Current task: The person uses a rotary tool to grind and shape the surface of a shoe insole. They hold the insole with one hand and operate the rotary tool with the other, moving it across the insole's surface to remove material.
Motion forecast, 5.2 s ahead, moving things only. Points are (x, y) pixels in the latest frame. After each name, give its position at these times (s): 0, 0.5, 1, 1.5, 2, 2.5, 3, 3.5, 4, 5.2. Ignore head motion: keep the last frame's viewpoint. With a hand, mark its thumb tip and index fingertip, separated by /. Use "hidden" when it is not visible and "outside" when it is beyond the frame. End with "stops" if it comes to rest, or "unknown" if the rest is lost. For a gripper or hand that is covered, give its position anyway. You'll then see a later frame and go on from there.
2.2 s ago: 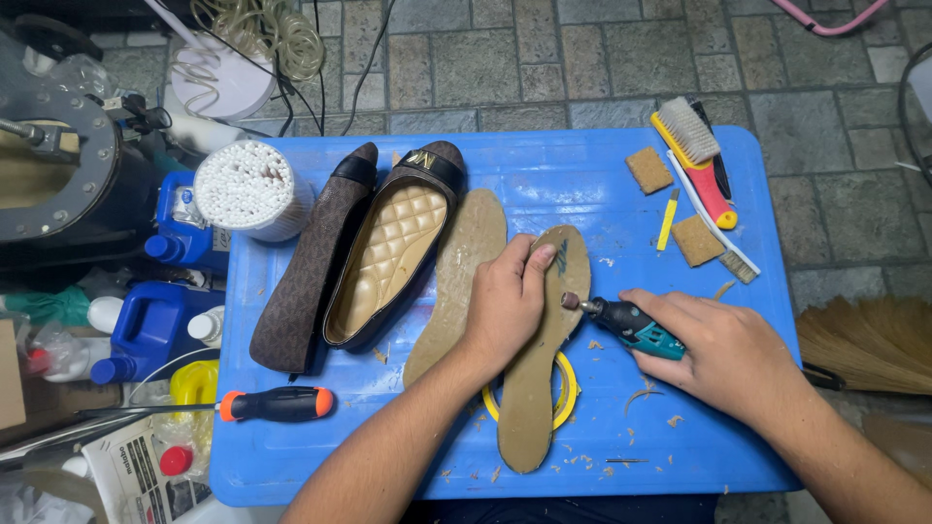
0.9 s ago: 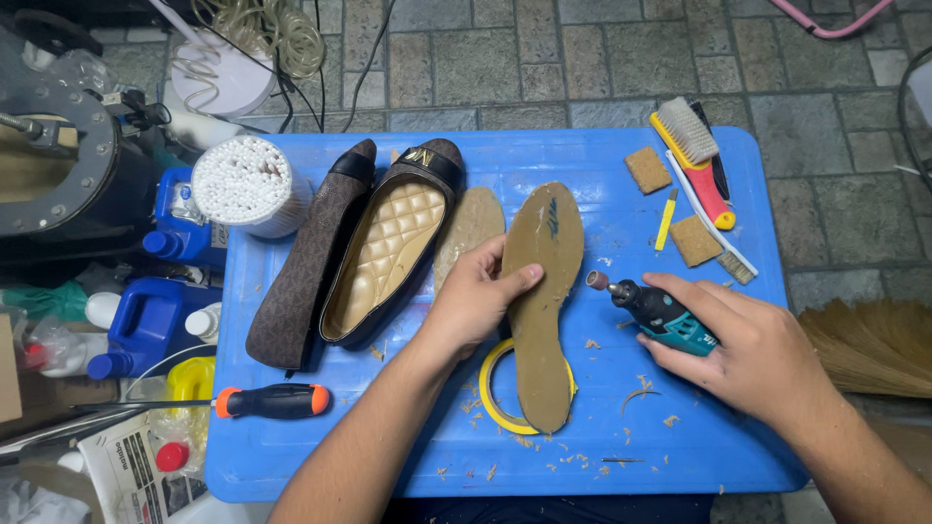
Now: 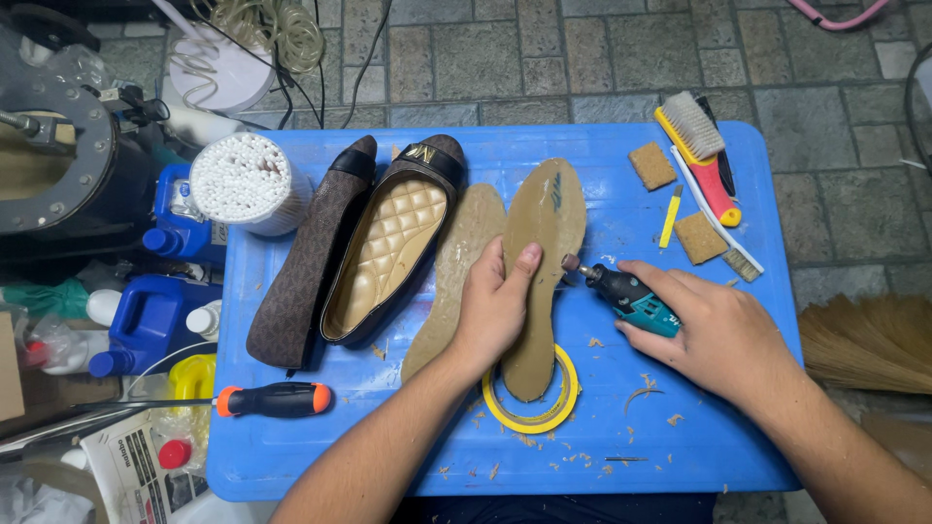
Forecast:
teal and black rotary tool: (636, 301) (631, 306) (629, 322) (627, 322) (626, 328) (620, 345) (625, 339) (654, 324) (639, 316) (631, 338)
left hand: (535, 249)/(538, 241) (536, 251)/(539, 246) (539, 251)/(546, 257) (537, 250)/(546, 252) (541, 252)/(547, 251) (544, 245)/(542, 237) (541, 250)/(547, 246) (540, 267)/(536, 241) (543, 255)/(555, 261) (548, 257)/(552, 272)
right hand: (624, 333)/(623, 264) (617, 337)/(614, 267) (617, 349)/(608, 281) (621, 350)/(608, 279) (622, 354)/(606, 289) (620, 373)/(596, 308) (616, 365)/(600, 301) (641, 355)/(634, 284) (620, 350)/(615, 276) (615, 371)/(602, 301)

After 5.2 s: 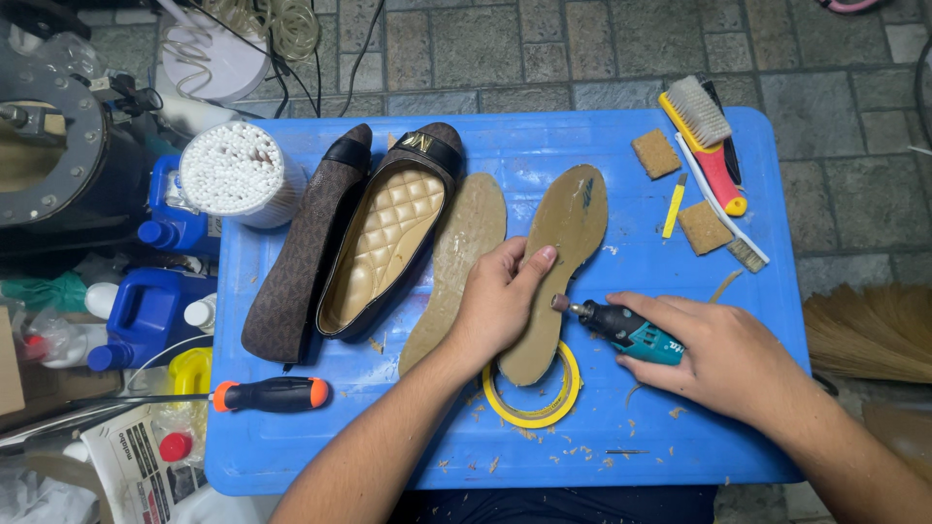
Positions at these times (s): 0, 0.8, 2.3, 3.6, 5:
tan shoe insole with dark mark: (550, 274) (553, 274) (547, 236) stops
teal and black rotary tool: (636, 333) (638, 341) (636, 296) (628, 329) (629, 326)
left hand: (551, 250)/(556, 265) (553, 249)/(552, 265) (534, 246)/(518, 213) stops
right hand: (619, 366)/(607, 295) (621, 374)/(609, 302) (615, 331)/(612, 258) (611, 365)/(600, 297) (610, 359)/(604, 295)

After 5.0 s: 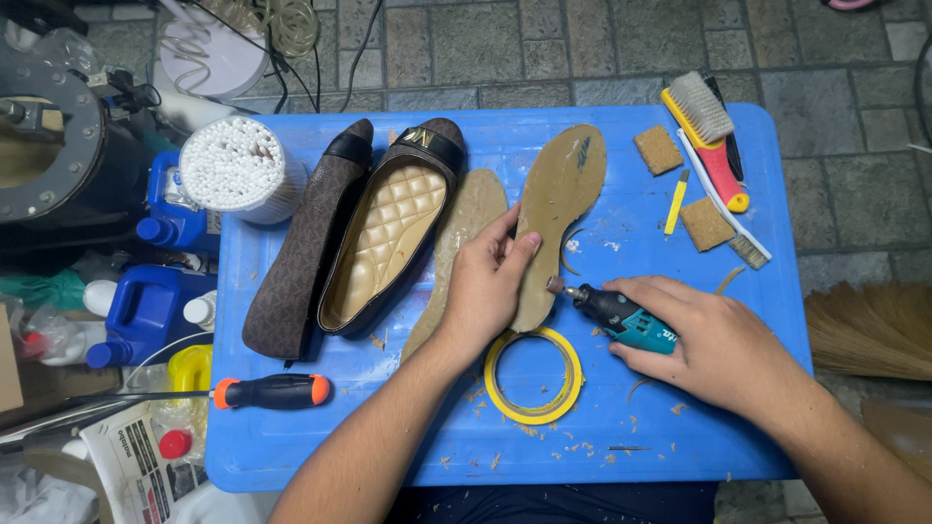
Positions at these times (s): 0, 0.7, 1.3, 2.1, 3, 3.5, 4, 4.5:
teal and black rotary tool: (629, 320) (626, 338) (634, 297) (634, 312) (624, 350) (625, 340) (623, 352) (623, 341)
right hand: (611, 353)/(604, 288) (613, 371)/(601, 301) (615, 332)/(607, 261) (613, 350)/(603, 279) (607, 385)/(594, 314) (608, 376)/(598, 303) (606, 387)/(595, 317) (608, 377)/(599, 306)

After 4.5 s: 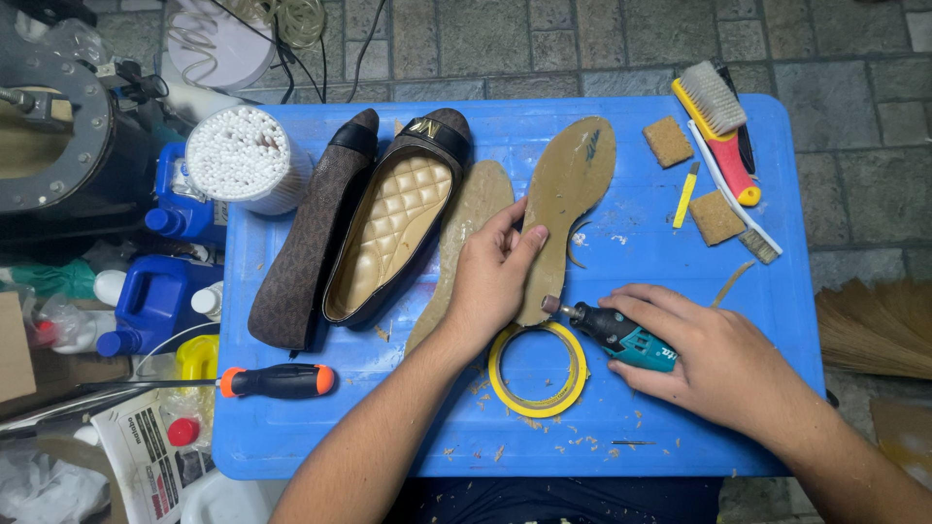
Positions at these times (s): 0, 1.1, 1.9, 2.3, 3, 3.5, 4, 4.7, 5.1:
teal and black rotary tool: (629, 338) (646, 269) (634, 264) (633, 264) (631, 286) (634, 285) (639, 300) (635, 307) (629, 324)
right hand: (614, 373)/(605, 302) (627, 303)/(628, 240) (615, 300)/(620, 236) (612, 298)/(616, 233) (614, 325)/(610, 254) (614, 323)/(607, 248) (619, 342)/(611, 267) (616, 345)/(606, 272) (609, 362)/(596, 286)

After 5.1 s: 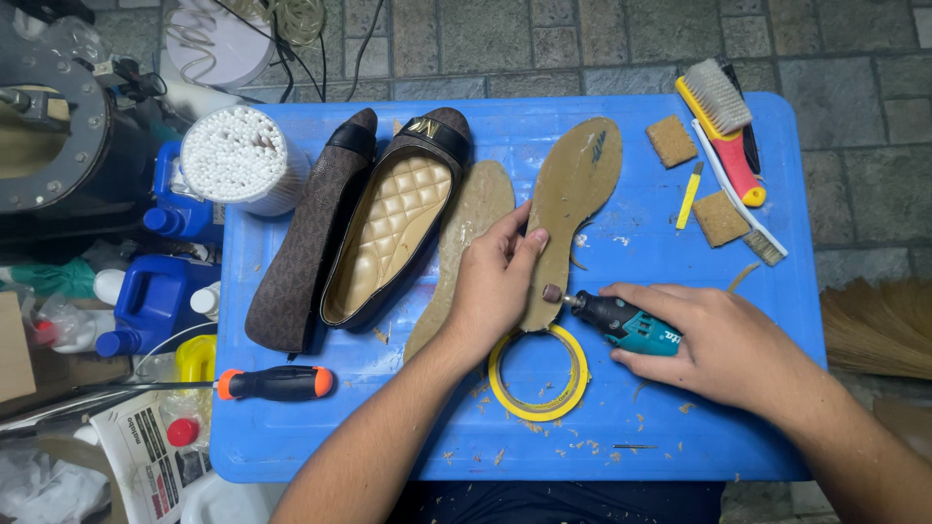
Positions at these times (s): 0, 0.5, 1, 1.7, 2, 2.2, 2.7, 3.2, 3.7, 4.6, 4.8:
tan shoe insole with dark mark: (562, 224) (561, 223) (562, 223) (561, 223) (560, 223) (561, 223) (559, 222) (559, 222) (559, 222) (502, 284) (498, 308)
teal and black rotary tool: (633, 326) (634, 317) (629, 336) (623, 352) (625, 347) (626, 349) (629, 349) (620, 357) (633, 357) (771, 301) (726, 288)
left hand: (542, 236)/(529, 202) (542, 234)/(529, 201) (543, 235)/(531, 201) (541, 234)/(530, 201) (540, 233)/(530, 201) (541, 233)/(530, 201) (539, 232)/(528, 203) (540, 234)/(527, 203) (545, 231)/(531, 200) (457, 197)/(474, 171) (510, 205)/(527, 200)
right hand: (613, 364)/(600, 287) (616, 354)/(606, 284) (612, 371)/(600, 299) (608, 384)/(592, 308) (609, 378)/(596, 307) (611, 380)/(597, 310) (617, 378)/(602, 310) (608, 388)/(595, 319) (617, 390)/(601, 315) (719, 328)/(767, 249) (689, 324)/(710, 246)

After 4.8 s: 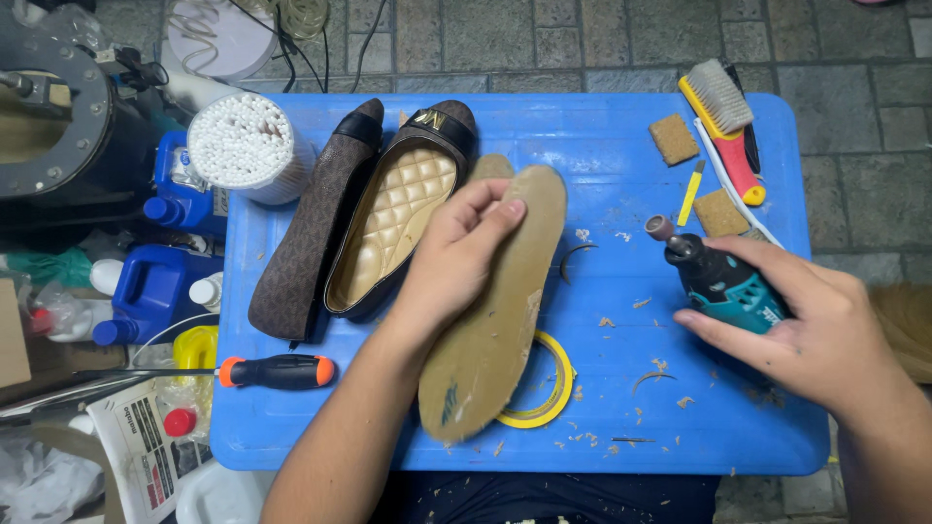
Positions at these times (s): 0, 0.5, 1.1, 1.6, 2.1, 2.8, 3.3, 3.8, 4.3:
teal and black rotary tool: (728, 287) (671, 256) (658, 259) (648, 272) (647, 281) (639, 295) (637, 281) (625, 300) (629, 298)
left hand: (518, 201)/(533, 197) (551, 230)/(559, 210) (545, 230)/(553, 209) (544, 230)/(552, 214) (545, 233)/(553, 219) (541, 229)/(548, 214) (540, 225)/(547, 205) stops
right hand: (691, 322)/(713, 245) (650, 292)/(653, 222) (633, 296)/(641, 230) (632, 303)/(629, 239) (632, 312)/(633, 247) (620, 325)/(626, 263) (623, 314)/(630, 247) (612, 334)/(611, 270) (613, 329)/(620, 259)

